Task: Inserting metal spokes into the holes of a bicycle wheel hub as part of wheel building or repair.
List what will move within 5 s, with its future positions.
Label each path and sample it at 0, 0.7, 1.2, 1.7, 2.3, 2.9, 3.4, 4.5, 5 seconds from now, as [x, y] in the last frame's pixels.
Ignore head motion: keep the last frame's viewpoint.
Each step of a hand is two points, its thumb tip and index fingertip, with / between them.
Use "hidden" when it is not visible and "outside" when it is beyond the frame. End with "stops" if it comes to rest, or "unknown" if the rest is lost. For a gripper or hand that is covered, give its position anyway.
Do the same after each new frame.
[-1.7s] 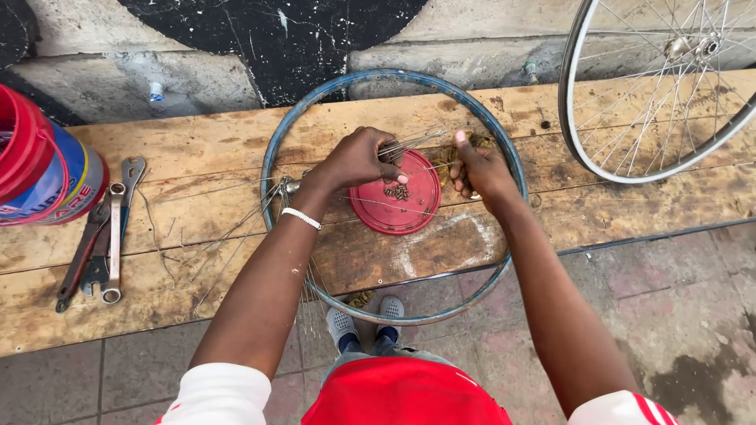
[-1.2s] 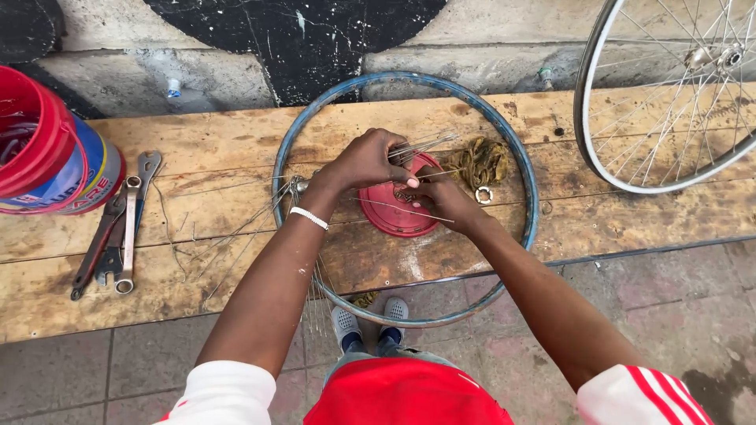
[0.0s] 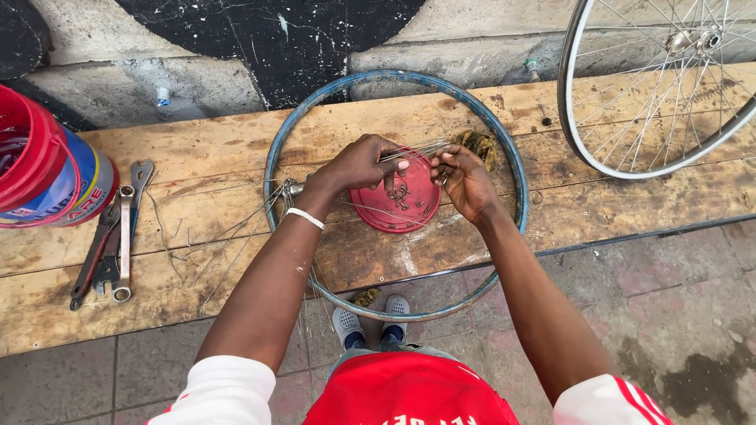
right hand: [444, 156]/[439, 151] [452, 149]/[451, 139] [454, 150]/[452, 140] [452, 151]/[452, 142] [452, 153]/[448, 151] [452, 148]/[449, 154] [451, 156]/[450, 149] [451, 154]/[454, 172] [452, 153]/[450, 158]

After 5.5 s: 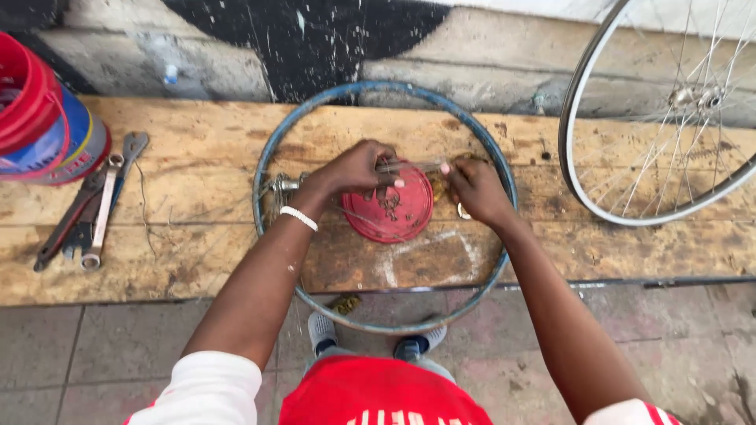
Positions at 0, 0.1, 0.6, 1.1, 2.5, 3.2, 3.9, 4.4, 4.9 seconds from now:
right hand: [443, 167]/[446, 193] [445, 165]/[449, 194] [446, 157]/[448, 188] [447, 168]/[446, 179] [445, 166]/[445, 182] [445, 167]/[442, 182] [468, 193]/[455, 178] [449, 156]/[448, 156] [448, 162]/[446, 157]

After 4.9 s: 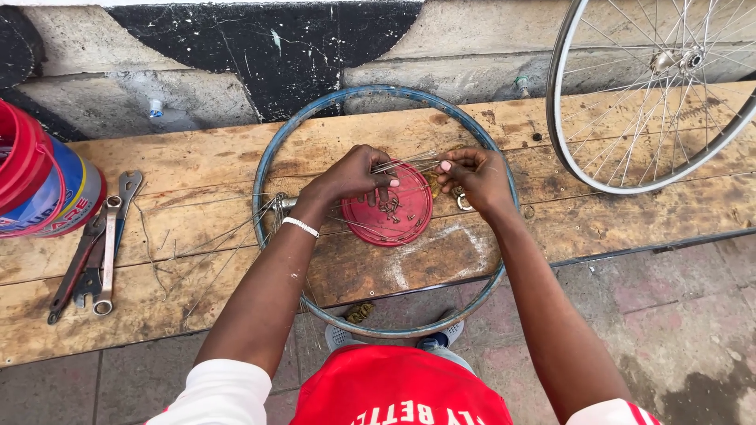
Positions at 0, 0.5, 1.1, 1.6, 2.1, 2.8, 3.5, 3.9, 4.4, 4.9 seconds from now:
right hand: [443, 165]/[441, 160] [443, 164]/[440, 160] [438, 158]/[436, 167] [438, 168]/[441, 170] [436, 160]/[440, 182] [438, 155]/[439, 185] [436, 163]/[443, 194] [440, 169]/[440, 181] [445, 155]/[439, 185] [391, 214]/[391, 201]

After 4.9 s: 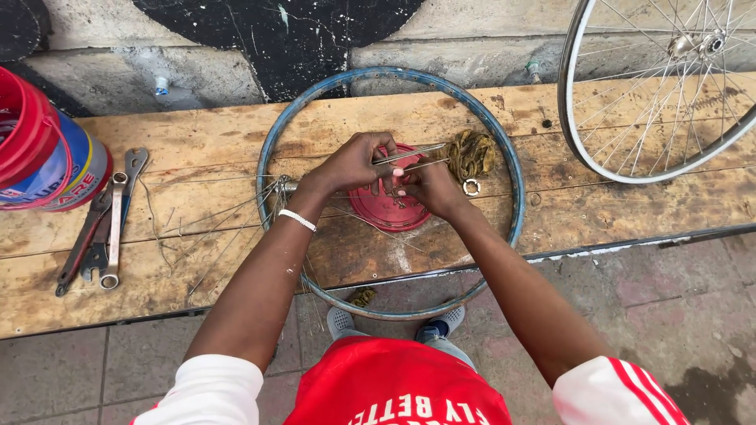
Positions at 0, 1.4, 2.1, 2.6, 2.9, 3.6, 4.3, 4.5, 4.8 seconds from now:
left hand: [394, 171]/[398, 164] [394, 148]/[404, 151] [397, 154]/[400, 156] stops
right hand: [397, 196]/[397, 183] [431, 164]/[431, 161] [452, 142]/[450, 137] [451, 146]/[451, 138] [451, 146]/[450, 138] [445, 142]/[445, 148] [447, 133]/[448, 163] [445, 135]/[451, 162] [447, 139]/[450, 156]

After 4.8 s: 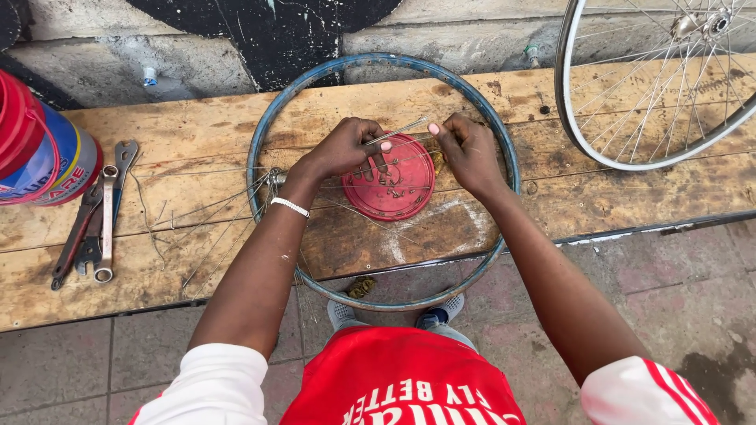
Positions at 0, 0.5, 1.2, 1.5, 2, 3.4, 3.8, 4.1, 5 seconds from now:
right hand: [436, 127]/[440, 145] [442, 114]/[437, 153] [439, 124]/[435, 161] [435, 127]/[438, 165] [474, 124]/[464, 112] [445, 123]/[443, 114] [435, 125]/[440, 115] stops

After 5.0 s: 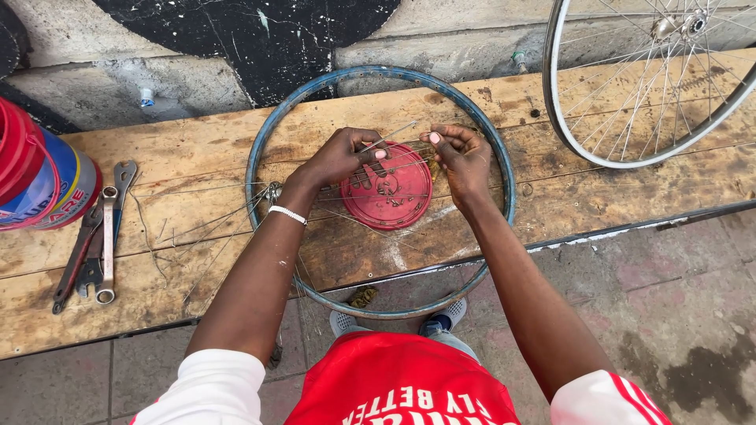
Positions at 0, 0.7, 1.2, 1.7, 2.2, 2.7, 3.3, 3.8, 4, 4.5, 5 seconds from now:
left hand: [383, 151]/[387, 150] [382, 154]/[388, 154] [383, 154]/[389, 155] [382, 157]/[389, 157] [382, 158]/[388, 158] [382, 160]/[390, 160] [381, 162]/[385, 163] [383, 164]/[386, 166] [382, 159]/[385, 160] [382, 160]/[385, 156] [384, 164]/[382, 162]
right hand: [431, 136]/[434, 128] [428, 124]/[435, 149] [435, 132]/[436, 139] [430, 133]/[434, 145] [422, 122]/[431, 159] [430, 132]/[427, 152] [429, 140]/[430, 153] [454, 124]/[446, 126] [463, 133]/[454, 120] [423, 164]/[425, 164] [433, 151]/[433, 150]

